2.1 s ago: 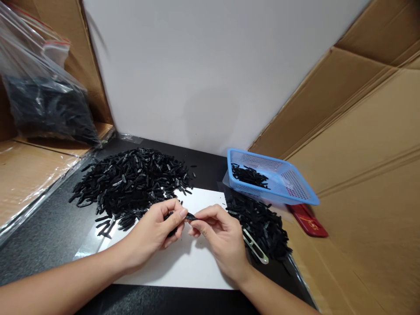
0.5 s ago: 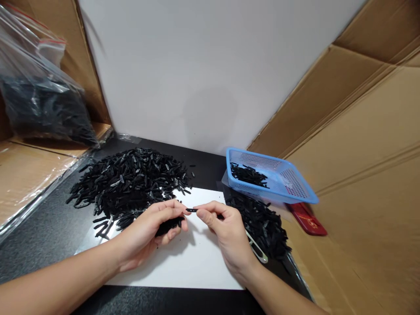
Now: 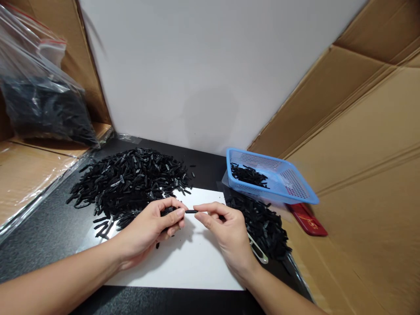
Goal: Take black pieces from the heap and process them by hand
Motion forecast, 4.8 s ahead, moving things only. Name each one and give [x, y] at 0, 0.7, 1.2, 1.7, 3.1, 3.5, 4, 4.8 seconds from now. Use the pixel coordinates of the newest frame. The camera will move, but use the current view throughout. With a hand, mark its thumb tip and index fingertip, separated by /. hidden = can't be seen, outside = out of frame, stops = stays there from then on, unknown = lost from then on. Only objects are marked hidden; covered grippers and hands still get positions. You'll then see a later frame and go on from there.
bunch of black pieces: [169, 215] [164, 223] [165, 218] [166, 219] [165, 213] [164, 213] [166, 211] [166, 215]
left hand: [191, 209]/[187, 214] [188, 204]/[184, 217] [188, 204]/[189, 213] [180, 202]/[188, 203] [186, 203]/[185, 212] [186, 202]/[183, 211] [189, 207]/[184, 208] [191, 212]/[187, 218]
right hand: [195, 213]/[191, 208] [196, 213]/[193, 209] [189, 212]/[188, 217] [192, 213]/[191, 219] [196, 213]/[195, 219] [197, 212]/[196, 219] [198, 210]/[199, 210] [194, 215]/[190, 215]

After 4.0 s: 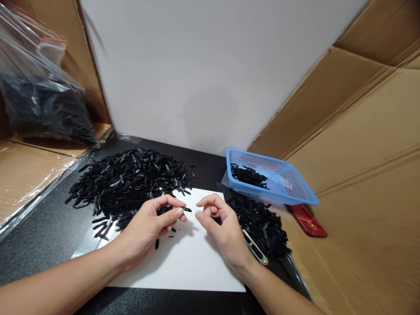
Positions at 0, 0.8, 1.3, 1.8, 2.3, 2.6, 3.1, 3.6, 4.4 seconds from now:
bunch of black pieces: [165, 212] [166, 216] [163, 211] [166, 216] [165, 225] [168, 212] [166, 215] [166, 214] [172, 223]
left hand: [188, 207]/[184, 209] [191, 213]/[187, 219] [185, 199]/[180, 214] [190, 209]/[179, 227] [184, 209]/[189, 208] [190, 208]/[186, 213] [189, 203]/[189, 211] [190, 209]/[191, 212] [186, 204]/[187, 208]
right hand: [198, 210]/[199, 210] [194, 215]/[189, 215] [198, 213]/[194, 212] [191, 219]/[187, 222] [196, 214]/[194, 217] [199, 210]/[200, 221] [204, 208]/[206, 219] [191, 220]/[192, 217] [198, 209]/[198, 215]

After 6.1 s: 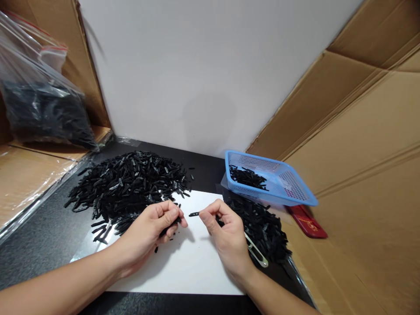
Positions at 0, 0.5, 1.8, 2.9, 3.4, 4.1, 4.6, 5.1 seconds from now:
bunch of black pieces: [169, 227] [164, 218] [163, 225] [163, 217] [163, 218] [167, 227] [166, 226] [163, 217]
left hand: [186, 204]/[184, 223] [186, 206]/[182, 219] [186, 207]/[183, 219] [188, 210]/[189, 221] [189, 210]/[187, 228] [184, 212]/[193, 215] [186, 207]/[180, 220] [188, 215]/[187, 216]
right hand: [200, 209]/[204, 221] [196, 211]/[197, 215] [197, 212]/[196, 218] [191, 218]/[188, 212] [195, 215]/[195, 223] [194, 215]/[189, 216] [195, 215]/[192, 216] [190, 219]/[187, 214]

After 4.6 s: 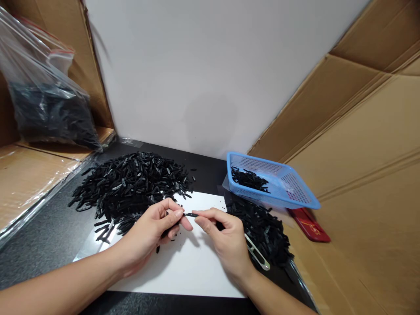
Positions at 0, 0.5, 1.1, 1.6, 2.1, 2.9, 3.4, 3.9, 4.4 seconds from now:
bunch of black pieces: [168, 226] [165, 217] [167, 219] [166, 217] [169, 228] [169, 229] [176, 233] [173, 232] [167, 228]
bunch of black pieces: [219, 226] [216, 228] [219, 225] [221, 223] [218, 225] [214, 229] [211, 234] [214, 228] [220, 224]
left hand: [188, 208]/[182, 221] [190, 215]/[189, 216] [191, 221]/[184, 227] [191, 218]/[184, 222] [185, 210]/[189, 211] [182, 208]/[189, 208] [189, 212]/[181, 222] [191, 212]/[180, 222] [185, 210]/[183, 211]
right hand: [198, 216]/[194, 217] [192, 220]/[189, 215] [198, 209]/[198, 223] [197, 216]/[191, 210] [196, 215]/[192, 224] [204, 206]/[206, 223] [185, 227]/[182, 224] [191, 220]/[187, 227] [198, 215]/[193, 220]

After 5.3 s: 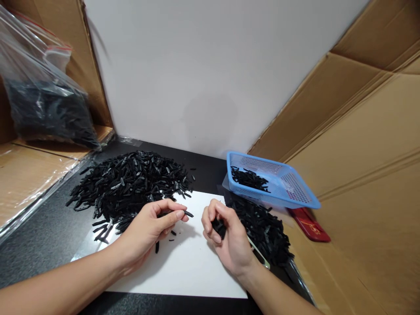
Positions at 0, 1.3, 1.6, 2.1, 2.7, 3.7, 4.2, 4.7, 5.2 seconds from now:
bunch of black pieces: [165, 215] [169, 229] [173, 232] [170, 232] [172, 218] [170, 217] [169, 218] [167, 217] [166, 217]
bunch of black pieces: [219, 227] hidden hidden [218, 220] [217, 220] [216, 217] [217, 229] [213, 223] [217, 220]
left hand: [188, 209]/[187, 215] [188, 207]/[191, 210] [189, 214]/[189, 210] [188, 211]/[188, 216] [190, 219]/[189, 215] [191, 218]/[188, 211] [191, 217]/[190, 212] [191, 215]/[184, 213] [189, 210]/[188, 211]
right hand: [212, 204]/[212, 219] [204, 207]/[202, 215] [195, 211]/[196, 219] [197, 211]/[195, 214] [197, 211]/[197, 217] [198, 212]/[197, 210] [207, 204]/[212, 221] [194, 214]/[190, 215] [198, 208]/[200, 219]

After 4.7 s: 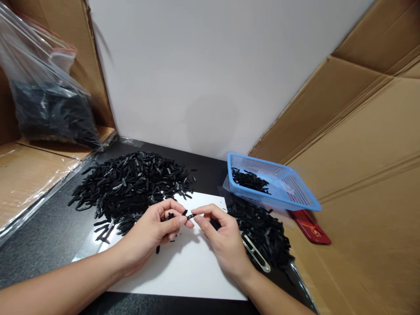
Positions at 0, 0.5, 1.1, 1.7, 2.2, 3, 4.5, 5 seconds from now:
bunch of black pieces: [169, 218] [168, 217] [167, 217] [168, 220] [169, 232] [169, 232] [168, 223] [167, 226]
bunch of black pieces: [215, 224] [218, 221] [216, 231] [219, 223] [219, 220] [216, 230] [218, 232] [214, 224]
left hand: [193, 216]/[186, 214] [190, 211]/[189, 212] [191, 213]/[184, 215] [189, 209]/[189, 218] [190, 212]/[188, 219] [193, 210]/[189, 230] [190, 213]/[192, 210] [189, 217]/[189, 213]
right hand: [195, 215]/[191, 216] [199, 209]/[201, 220] [207, 206]/[207, 218] [197, 215]/[191, 214] [200, 208]/[197, 215] [205, 204]/[207, 218] [206, 206]/[207, 217] [193, 217]/[188, 216]

